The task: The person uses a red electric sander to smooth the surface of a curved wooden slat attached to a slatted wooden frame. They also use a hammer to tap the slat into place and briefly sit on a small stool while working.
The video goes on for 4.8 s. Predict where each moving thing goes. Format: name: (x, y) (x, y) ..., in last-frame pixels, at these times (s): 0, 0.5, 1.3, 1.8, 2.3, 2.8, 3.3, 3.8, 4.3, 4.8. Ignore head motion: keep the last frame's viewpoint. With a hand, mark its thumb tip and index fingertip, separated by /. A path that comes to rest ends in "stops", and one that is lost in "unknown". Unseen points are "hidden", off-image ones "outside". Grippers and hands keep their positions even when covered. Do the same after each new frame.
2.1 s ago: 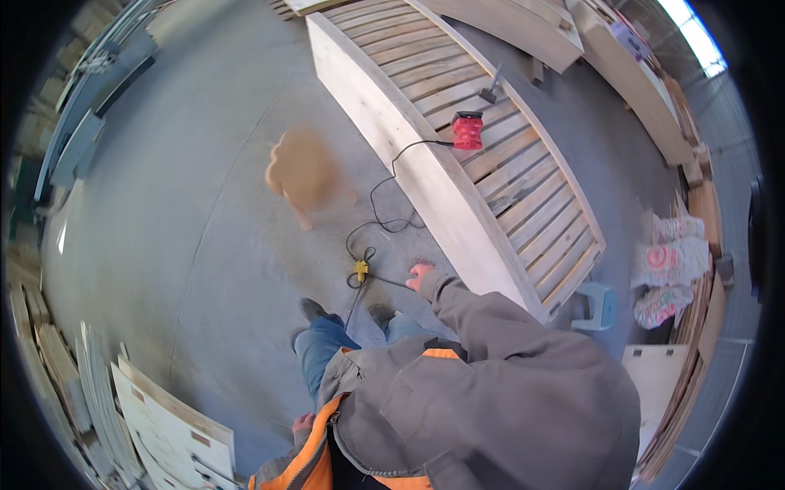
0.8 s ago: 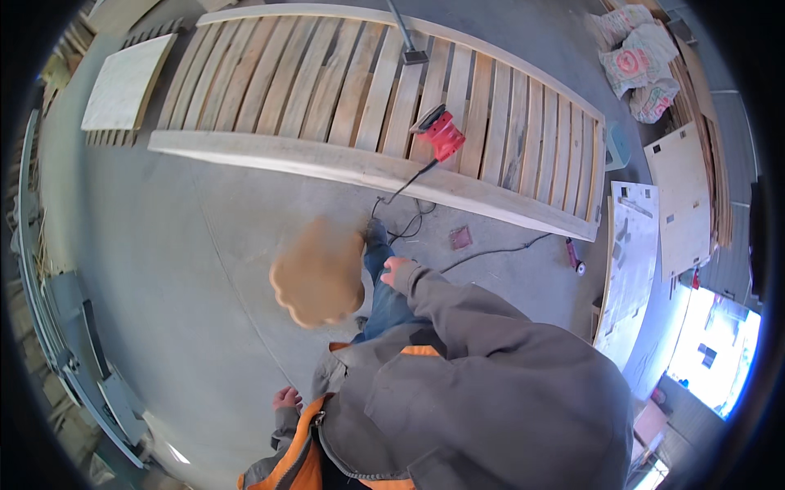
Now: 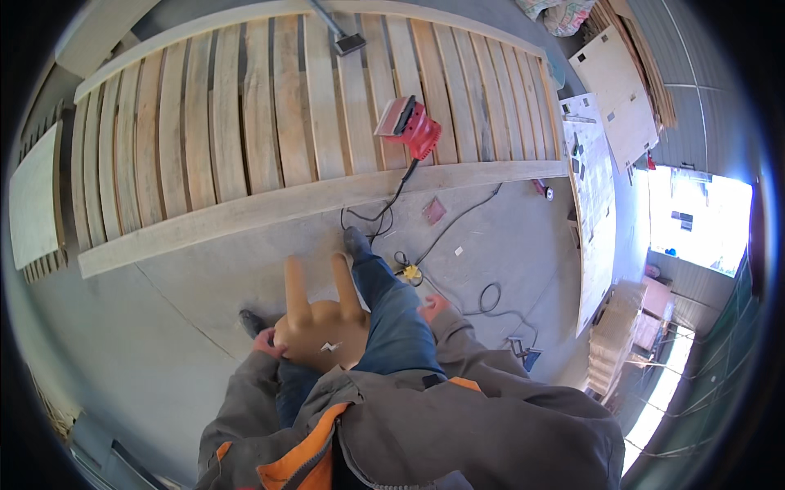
left hand: (286, 342)/(276, 329) (299, 345)/(291, 340) (306, 311)/(303, 311) (307, 307)/(306, 308) (307, 304)/(306, 305) (301, 305)/(299, 306) (290, 310)/(283, 309) (326, 297)/(324, 296) (401, 73)/(399, 76) (438, 80)/(419, 71)
right hand: (419, 304)/(427, 292) (453, 138)/(461, 122) (436, 104)/(428, 84) (435, 100)/(430, 85) (435, 95)/(430, 84) (493, 143)/(508, 138) (448, 197)/(446, 194) (438, 223)/(436, 220) (478, 214)/(481, 212) (462, 122)/(470, 116)

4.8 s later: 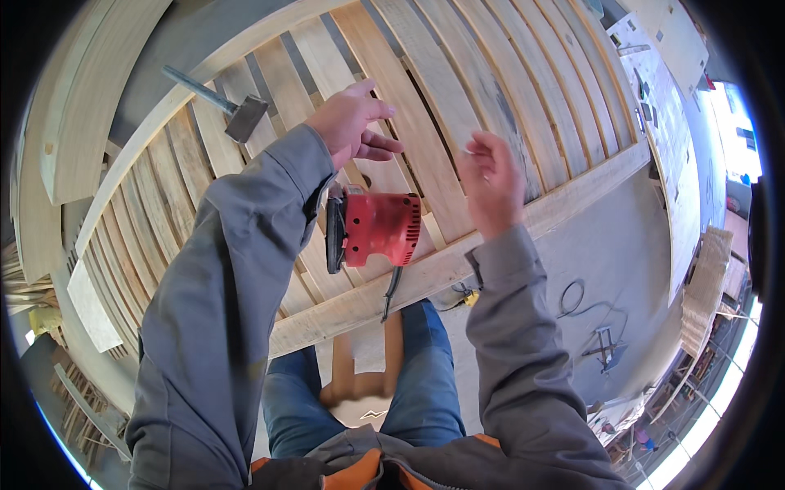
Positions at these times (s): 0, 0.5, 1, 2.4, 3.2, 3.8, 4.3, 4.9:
small wooden stool: (362, 392) (362, 392) (362, 392) (362, 392) (365, 397) (358, 401) (340, 401) (325, 361)
left hand: (392, 107)/(370, 90) (372, 120)/(394, 78) (381, 124)/(396, 73) (302, 370)/(306, 368) (357, 402)/(342, 369) (347, 404)/(336, 369) (325, 409)/(316, 374) (327, 385)/(322, 362)
right hand: (462, 159)/(476, 140) (448, 217)/(455, 201) (443, 214)/(448, 205) (443, 216)/(450, 205) (442, 346)/(450, 331) (372, 400)/(378, 369) (356, 409)/(358, 386) (325, 370)/(321, 345)

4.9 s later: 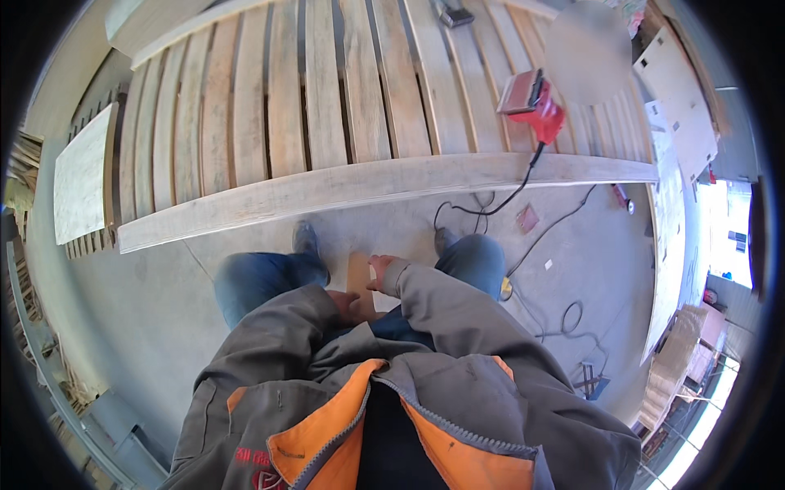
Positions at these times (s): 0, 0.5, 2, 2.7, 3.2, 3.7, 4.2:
red electric sander: (531, 105) (531, 105) (535, 105) (528, 105) (528, 129) (492, 204) (466, 236)
left hand: (362, 321)/(357, 298) (307, 266)/(300, 251) (281, 278)/(274, 266) (284, 279)/(276, 267) (288, 275)/(279, 262) (294, 278)/(285, 262) (300, 281)/(289, 262)
right hand: (367, 301)/(368, 274) (442, 255)/(455, 236) (557, 105)/(540, 104) (554, 99)/(534, 101) (557, 120)/(533, 117) (529, 189)/(505, 179) (512, 205)/(483, 199)

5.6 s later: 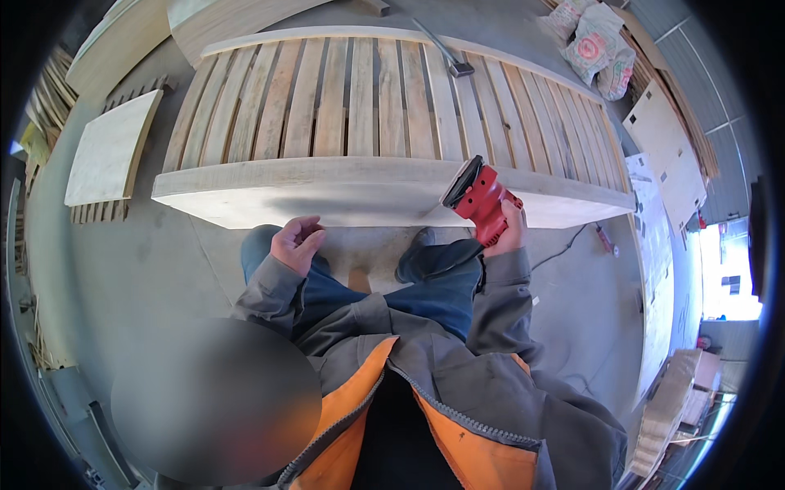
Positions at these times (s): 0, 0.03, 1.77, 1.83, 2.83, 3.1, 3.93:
red electric sander: (480, 198) (481, 199) (455, 201) (453, 202) (427, 169) (422, 166) (425, 163)
left hand: (318, 235)/(316, 219) (321, 234)/(319, 218) (362, 253)/(360, 246) (363, 252)/(361, 245) (363, 246)/(359, 238) (364, 240)/(361, 234) (365, 236)/(363, 230)
right hand: (508, 202)/(501, 193) (507, 202)/(501, 194) (474, 202)/(480, 186) (474, 199)/(480, 183) (445, 159)/(455, 141) (438, 157)/(453, 140) (436, 153)/(450, 134)

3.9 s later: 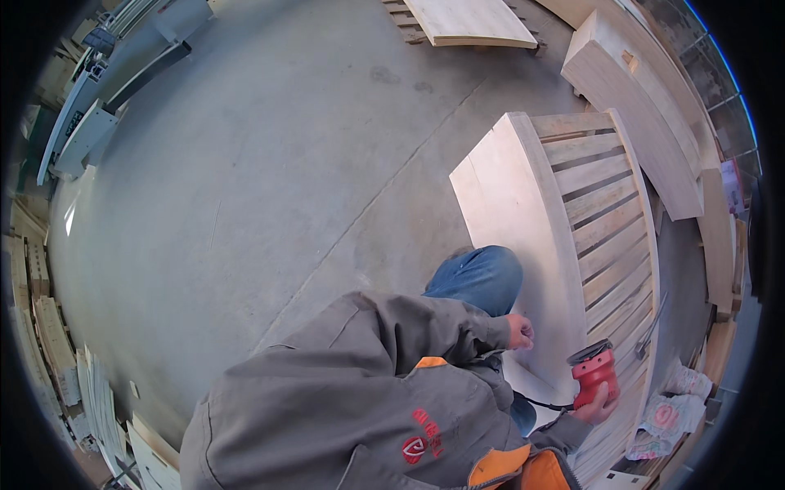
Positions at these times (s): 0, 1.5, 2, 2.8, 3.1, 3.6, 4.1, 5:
red electric sander: (595, 374) (594, 390) (603, 378) (606, 354) stops
left hand: (529, 346)/(528, 339) (517, 330)/(516, 327) (508, 326)/(508, 323) (581, 358)/(583, 350) (530, 357)/(532, 353) (517, 343)/(518, 338) (512, 337)/(513, 334) (510, 339)/(511, 333)
right hand: (607, 383)/(614, 381) (602, 397)/(609, 404) (612, 381)/(616, 391) (612, 350)/(620, 359) (612, 349)/(622, 353) (612, 350)/(624, 350) (614, 351)/(623, 352) (605, 359)/(625, 366)

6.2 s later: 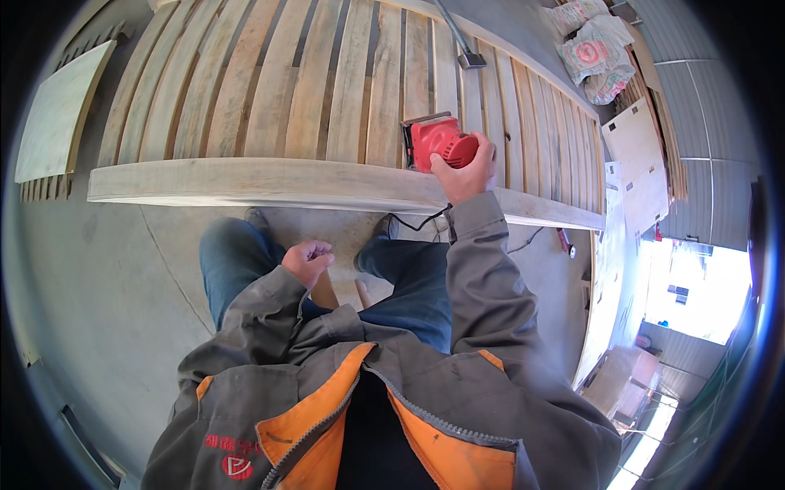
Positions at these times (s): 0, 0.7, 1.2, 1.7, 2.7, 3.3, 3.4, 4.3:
red electric sander: (438, 145) (435, 142) (448, 140) (454, 138) (431, 128) (407, 93) hidden hidden
left hand: (328, 258)/(326, 249) (330, 258)/(328, 249) (330, 258)/(329, 249) (331, 258)/(331, 250) (450, 185)/(451, 150) (477, 99)/(476, 89) (476, 83)/(476, 77) (476, 96)/(480, 86)
right hand: (437, 155)/(472, 132) (434, 151)/(457, 119) (448, 145)/(474, 120) (456, 140)/(488, 119) (435, 128)/(467, 105) (427, 86)/(450, 61) (428, 73)/(449, 50) (436, 100)/(448, 78)

